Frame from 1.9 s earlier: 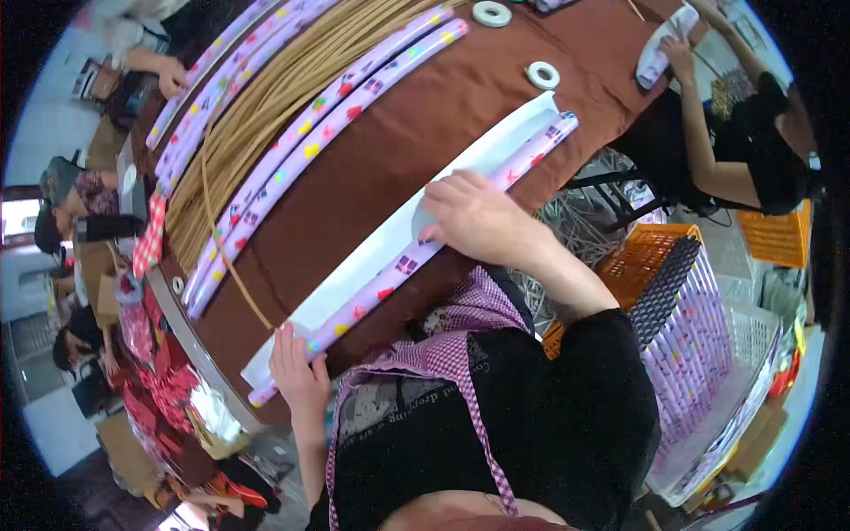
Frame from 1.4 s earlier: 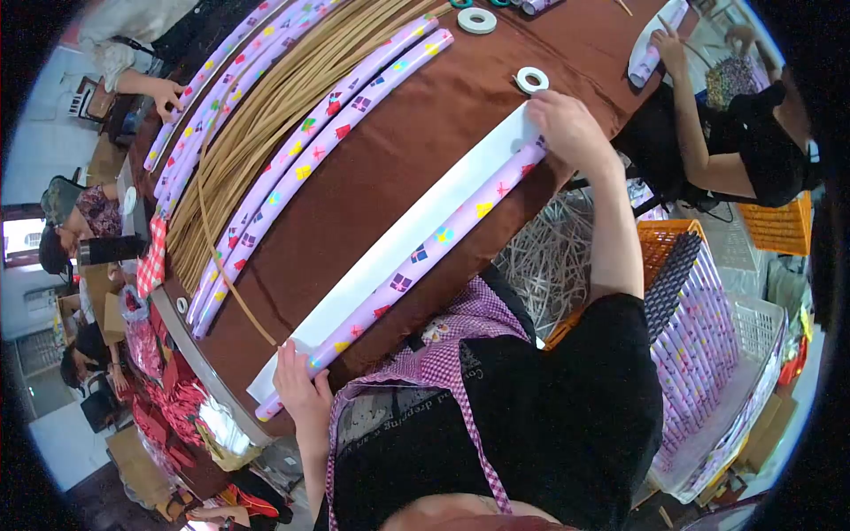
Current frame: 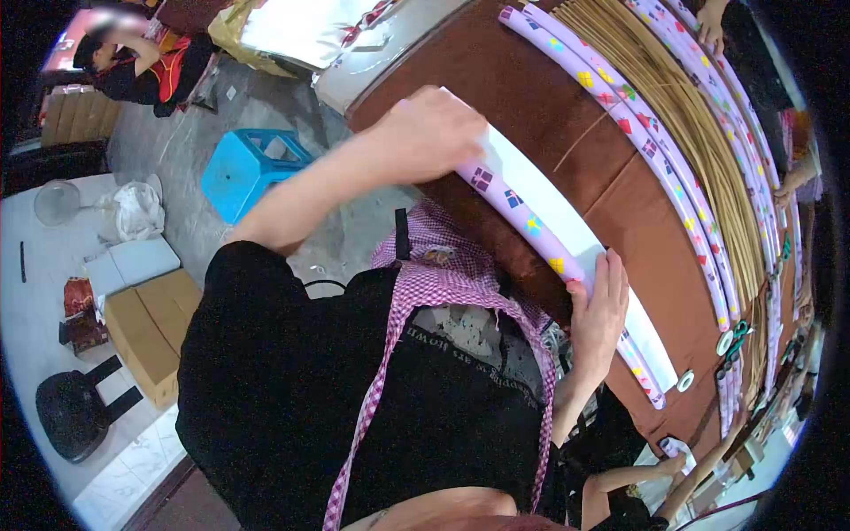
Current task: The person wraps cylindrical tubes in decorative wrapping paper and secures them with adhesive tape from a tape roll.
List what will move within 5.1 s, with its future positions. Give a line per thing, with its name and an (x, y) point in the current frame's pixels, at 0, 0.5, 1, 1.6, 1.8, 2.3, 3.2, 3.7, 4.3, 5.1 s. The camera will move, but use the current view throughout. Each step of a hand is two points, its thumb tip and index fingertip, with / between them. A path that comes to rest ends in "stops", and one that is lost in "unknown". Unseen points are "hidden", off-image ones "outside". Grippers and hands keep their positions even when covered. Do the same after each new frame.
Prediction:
purple patterned wrapping paper roll: (558, 252) (556, 252) (567, 262) (574, 264) (573, 263) (566, 256) (553, 240) (551, 237) (558, 245) (581, 281)
left hand: (471, 154)/(476, 133) (430, 93)/(454, 94) (440, 105)/(445, 100) (437, 100)/(441, 101) (438, 96)/(445, 95) (428, 75)/(439, 73) (451, 153)/(454, 119) (449, 157)/(453, 122) (442, 152)/(456, 119) (441, 144)/(455, 119)
right hand: (571, 283)/(606, 257) (573, 279)/(605, 257) (576, 299)/(614, 280) (589, 298)/(608, 285) unknown

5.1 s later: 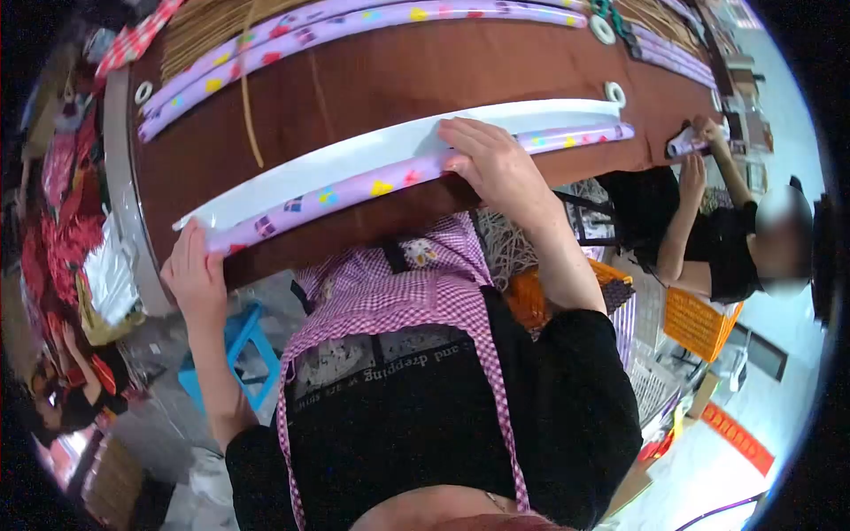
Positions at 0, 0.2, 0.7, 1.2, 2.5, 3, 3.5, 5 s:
purple patterned wrapping paper roll: (392, 178) (428, 167) (451, 164) (447, 170) (459, 146) (447, 51) (434, 129) (364, 149)
left hand: (213, 251)/(199, 228) (208, 253)/(197, 228) (199, 262)/(188, 240) (192, 274)/(183, 250) (188, 283)/(176, 253) (156, 248)/(139, 214) (201, 255)/(186, 232) (206, 259)/(182, 240)
right hand: (452, 160)/(446, 129) (542, 132)/(535, 114) (601, 127)/(597, 121) (626, 105)/(627, 99) (632, 124)/(625, 104) (647, 57)/(640, 38) (586, 106)/(599, 78) (603, 66)/(604, 54)

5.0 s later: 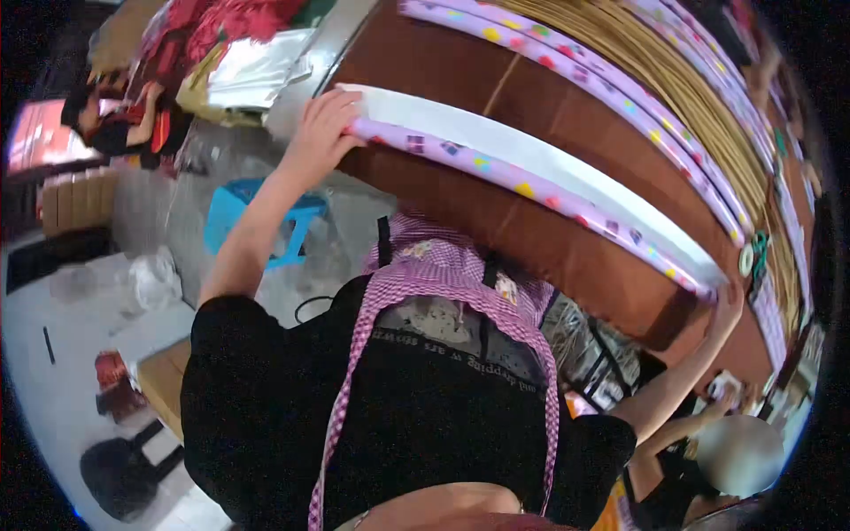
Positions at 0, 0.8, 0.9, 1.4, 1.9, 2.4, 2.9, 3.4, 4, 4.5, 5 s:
purple patterned wrapping paper roll: (534, 186) (496, 166) (506, 168) (483, 158) (499, 169) (553, 199) (565, 208) (578, 211) (594, 218) (544, 195) (508, 172)
left hand: (354, 139)/(354, 109) (379, 150)/(370, 113) (379, 150)/(371, 114) (347, 121)/(340, 95) (356, 90)/(360, 77) (375, 131)/(385, 107) (372, 129)/(382, 106) (369, 127)/(381, 104) (369, 127)/(377, 104) (367, 131)/(380, 107) (376, 133)/(373, 109)
right hand: (723, 284)/(731, 276) (464, 149)/(449, 112) (394, 148)/(380, 110) (393, 158)/(392, 116) (391, 156)/(394, 120) (399, 165)/(416, 128) (616, 215)/(624, 205) (680, 249)/(679, 242) (707, 269)/(705, 267) (675, 191)/(674, 176) (372, 73)/(361, 70)

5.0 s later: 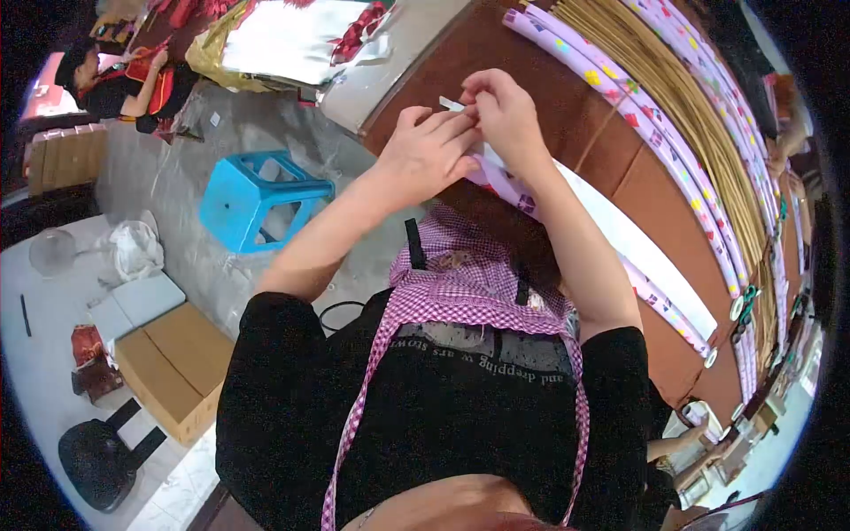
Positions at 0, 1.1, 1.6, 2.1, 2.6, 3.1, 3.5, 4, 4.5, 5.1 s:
left hand: (472, 163)/(474, 134) (440, 97)/(448, 86) (444, 98)/(454, 81) (441, 105)/(446, 90) (438, 97)/(440, 90) (450, 106)/(446, 101) (446, 101)/(445, 98) (450, 103)/(449, 93) (445, 83)/(447, 88) (455, 104)/(447, 92)
right hand: (481, 91)/(466, 82) (464, 117)/(468, 101) (459, 116)/(467, 104) (467, 111)/(467, 101) (475, 107)/(475, 103) (474, 108)/(476, 102) (477, 106)/(476, 102) (479, 105)/(480, 102) stops

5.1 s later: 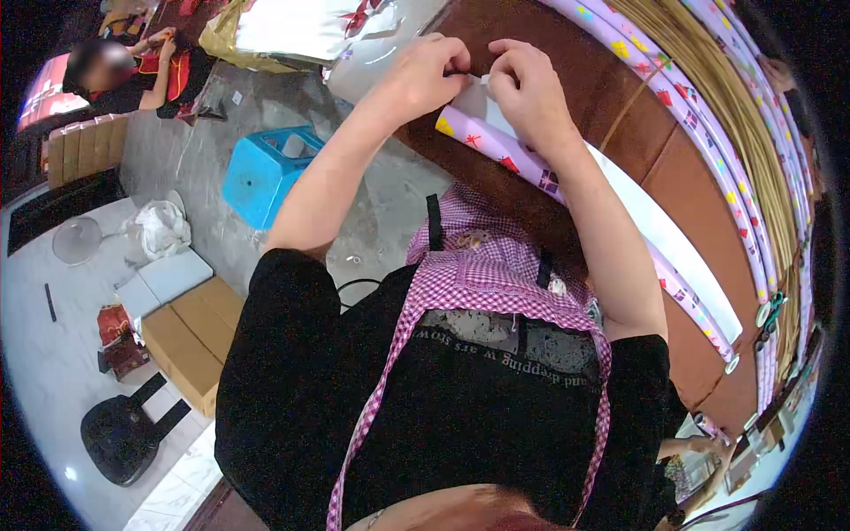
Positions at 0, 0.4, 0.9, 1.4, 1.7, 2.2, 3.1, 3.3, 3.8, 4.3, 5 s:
purple patterned wrapping paper roll: (637, 242) (638, 243) (639, 244) (639, 249) (636, 246) (635, 246) (669, 287) (664, 278) (659, 285) (651, 287) (625, 251)
white tape backing strip: hidden hidden hidden hidden hidden (754, 364) (717, 356) (717, 356) (717, 356) (712, 352) (696, 457)
left hand: (466, 74)/(457, 61) (435, 77)/(450, 69) (431, 77)/(454, 74) (480, 157)/(486, 129) (474, 147)/(485, 125) (471, 148)/(484, 128) (437, 136)/(454, 118) (444, 141)/(459, 123) (497, 171)/(524, 146) (518, 177)/(539, 164) (514, 171)/(535, 155)

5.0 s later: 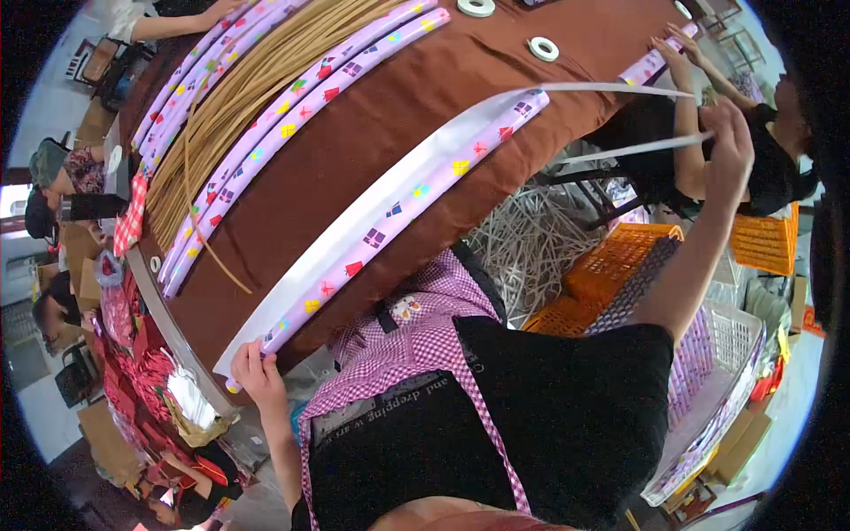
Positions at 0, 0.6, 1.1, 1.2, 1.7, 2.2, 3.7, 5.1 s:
purple patterned wrapping paper roll: (376, 235) (368, 236) (369, 229) (367, 230) (385, 216) (386, 215) (387, 215) (365, 245)
white tape backing strip: (671, 117) (620, 245) hidden hidden hidden hidden hidden hidden
right hand: (721, 107)/(715, 95) (624, 243)/(618, 235) (563, 61)/(554, 50) (539, 54)/(531, 46) (523, 70)/(517, 66) (528, 70)/(522, 68) (522, 70)/(515, 68) (531, 48)/(526, 33)

